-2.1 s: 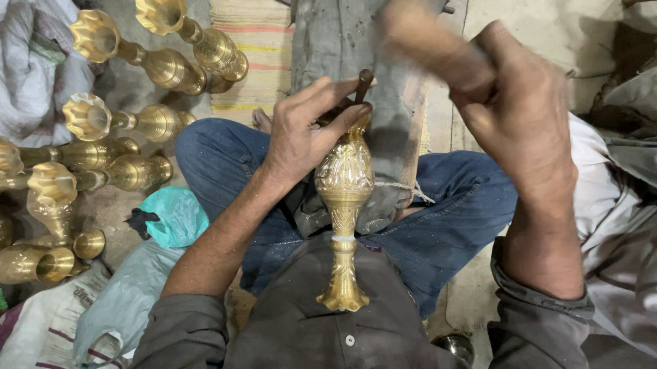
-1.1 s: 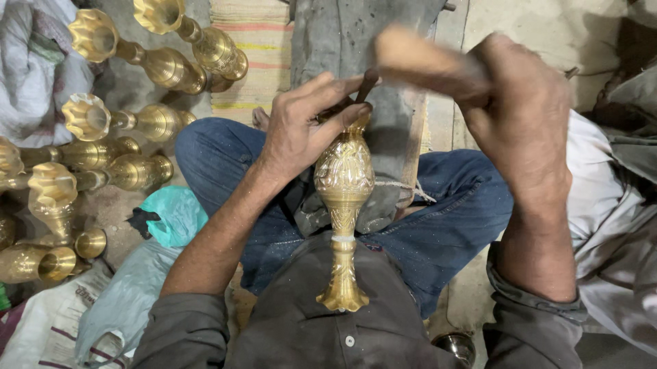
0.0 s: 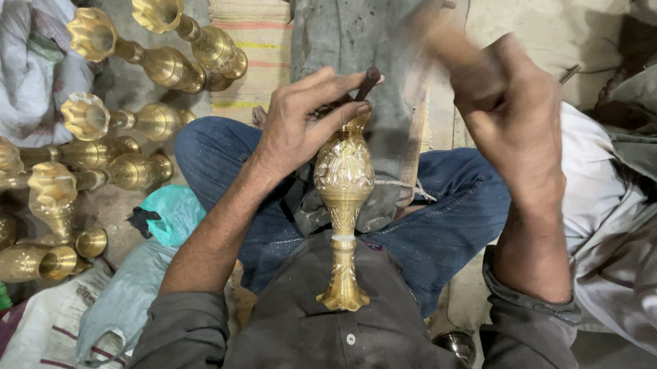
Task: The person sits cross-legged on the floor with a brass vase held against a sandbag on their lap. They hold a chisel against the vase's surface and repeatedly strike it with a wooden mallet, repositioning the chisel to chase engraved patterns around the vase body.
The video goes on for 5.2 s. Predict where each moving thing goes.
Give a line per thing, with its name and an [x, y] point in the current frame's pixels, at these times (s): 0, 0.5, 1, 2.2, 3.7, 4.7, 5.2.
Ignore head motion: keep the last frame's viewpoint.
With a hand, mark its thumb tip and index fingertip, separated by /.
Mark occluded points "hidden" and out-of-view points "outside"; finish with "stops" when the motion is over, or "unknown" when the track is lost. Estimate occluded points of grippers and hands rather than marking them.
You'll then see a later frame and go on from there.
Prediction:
wooden mallet: [475, 74] [465, 74] [463, 91] [472, 81] [356, 281] [469, 45] [497, 54]
dark metal chisel: [365, 87] [363, 90] [360, 94] [360, 96] [290, 82] [339, 101] [345, 101]
left hand: [360, 113]/[361, 78] [356, 112]/[361, 77] [356, 112]/[360, 79] [351, 116]/[363, 82] [298, 94]/[294, 64] [354, 116]/[343, 87] [353, 112]/[344, 84]
right hand: [455, 89]/[484, 74] [457, 95]/[476, 88] [462, 94]/[478, 79] [465, 103]/[479, 87] [365, 267]/[337, 259] [455, 39]/[460, 15] [481, 52]/[492, 37]

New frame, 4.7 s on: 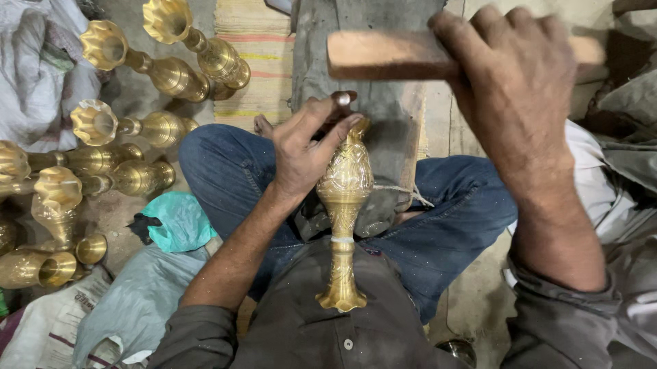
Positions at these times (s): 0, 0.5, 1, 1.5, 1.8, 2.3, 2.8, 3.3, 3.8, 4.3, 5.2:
wooden mallet: [462, 55] [488, 64] [485, 63] [468, 62] [466, 64] [476, 73] [473, 66] [462, 62] [470, 39] [459, 63] [458, 79]
dark metal chisel: [340, 109] [345, 108] [346, 108] [348, 103] [349, 103] [350, 105] [349, 101] [349, 97] [351, 94] [352, 95] [353, 102]
right hand: [449, 50]/[453, 28] [473, 63]/[483, 48] [476, 73]/[488, 56] [464, 72]/[479, 53] [470, 71]/[485, 62] [475, 72]/[481, 64] [460, 66]/[470, 49] [450, 70]/[466, 47] [461, 70]/[465, 52] [459, 78]/[468, 64] [453, 78]/[468, 62]

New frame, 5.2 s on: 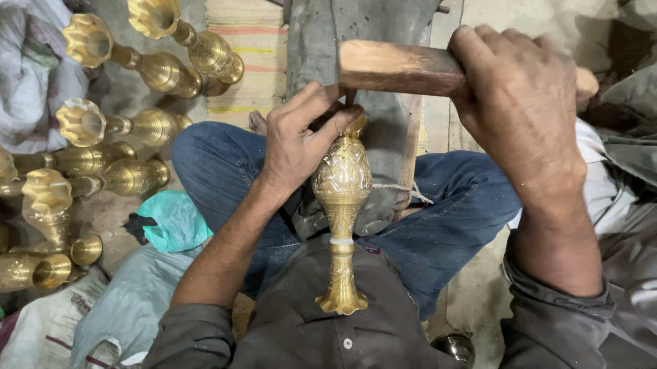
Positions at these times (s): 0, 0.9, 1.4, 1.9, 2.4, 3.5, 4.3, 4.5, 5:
wooden mallet: [460, 74] [358, 286] [358, 290] [409, 191] [479, 62] [467, 87] [470, 81] [473, 83] [461, 94]
dark metal chisel: [350, 98] [280, 92] [339, 86] [362, 105] [360, 104] [361, 103] [368, 96] stops
left hand: [352, 116]/[352, 87] [293, 100]/[284, 73] [352, 105]/[345, 70] [361, 123]/[358, 86] [362, 124]/[360, 92] [362, 118]/[359, 86] [366, 117]/[362, 84] [367, 118]/[361, 84] [366, 117]/[366, 79]
right hand: [455, 73]/[470, 56] [365, 277]/[337, 266] [362, 284]/[341, 270] [402, 205]/[399, 169] [465, 80]/[480, 44] [464, 88]/[481, 73] [461, 100]/[476, 88] [461, 102]/[480, 84] [461, 97]/[475, 88]

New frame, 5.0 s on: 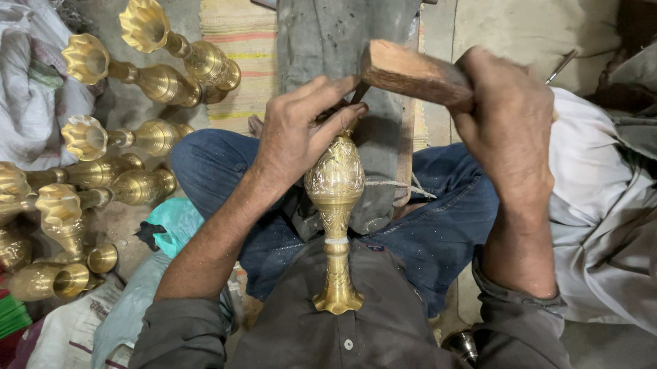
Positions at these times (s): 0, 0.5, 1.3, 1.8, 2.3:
wooden mallet: [452, 86] [472, 78] [458, 89] [470, 81] [446, 94]
right hand: [452, 89]/[465, 79] [443, 92]/[465, 72] [453, 104]/[469, 91] [454, 112]/[466, 91] [450, 106]/[466, 91]

